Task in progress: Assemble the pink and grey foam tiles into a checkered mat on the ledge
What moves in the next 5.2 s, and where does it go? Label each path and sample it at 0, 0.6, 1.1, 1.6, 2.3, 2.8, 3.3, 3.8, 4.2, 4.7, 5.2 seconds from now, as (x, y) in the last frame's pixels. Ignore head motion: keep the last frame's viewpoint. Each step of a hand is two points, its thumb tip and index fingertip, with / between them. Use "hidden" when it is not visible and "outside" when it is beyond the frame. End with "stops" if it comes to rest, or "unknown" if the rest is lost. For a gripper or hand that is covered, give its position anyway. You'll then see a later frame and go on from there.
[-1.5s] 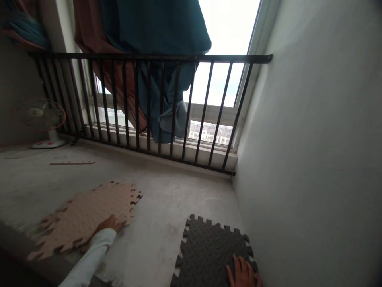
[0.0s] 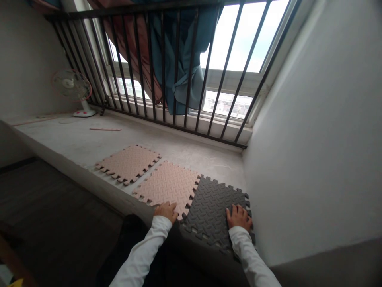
pink foam tile: (169, 187) (167, 188) (167, 189) (167, 188) (169, 187) (170, 184) (171, 182) (173, 178) (172, 182) stops
pink foam tile: (129, 163) (129, 163) (129, 163) (129, 163) (129, 163) (129, 163) (129, 163) (129, 163) (129, 163) (130, 162) (150, 159)
left hand: (174, 213)/(176, 205) (171, 215)/(174, 206) (170, 215)/(175, 207) (170, 217)/(176, 207) (187, 223)/(188, 214) (192, 209)/(190, 203) (200, 192)/(197, 188) (204, 180)/(200, 177) (185, 175)/(182, 169) (135, 179)/(128, 179) (163, 164)/(161, 163)

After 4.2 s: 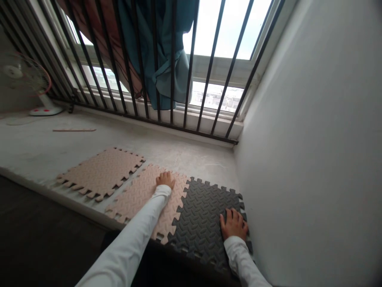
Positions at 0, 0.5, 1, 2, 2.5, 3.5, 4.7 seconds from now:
pink foam tile: (103, 172) (104, 171) (129, 166) (213, 175) (214, 168) stops
left hand: (173, 179)/(169, 172) (112, 192)/(103, 192) (145, 171)/(143, 169) (177, 217)/(169, 200) (177, 218)/(169, 200) unknown
right hand: (223, 213)/(227, 209) (223, 212)/(227, 208) (223, 212)/(226, 208) (222, 201)/(227, 193) (226, 188)/(228, 183) (220, 190)/(231, 185) (222, 192)/(228, 187)

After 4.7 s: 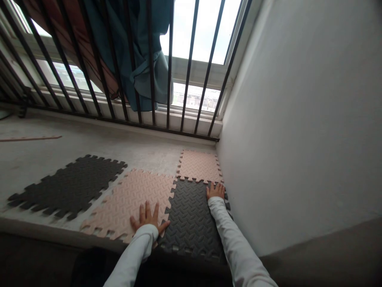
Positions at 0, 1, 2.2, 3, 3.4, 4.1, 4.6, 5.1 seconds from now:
grey foam tile: (72, 186) (72, 186) (72, 186) (68, 182) (82, 174) (162, 152) stops
right hand: (208, 188)/(213, 182) (190, 185)/(194, 180) (198, 182)/(207, 178) (203, 186)/(213, 179) stops

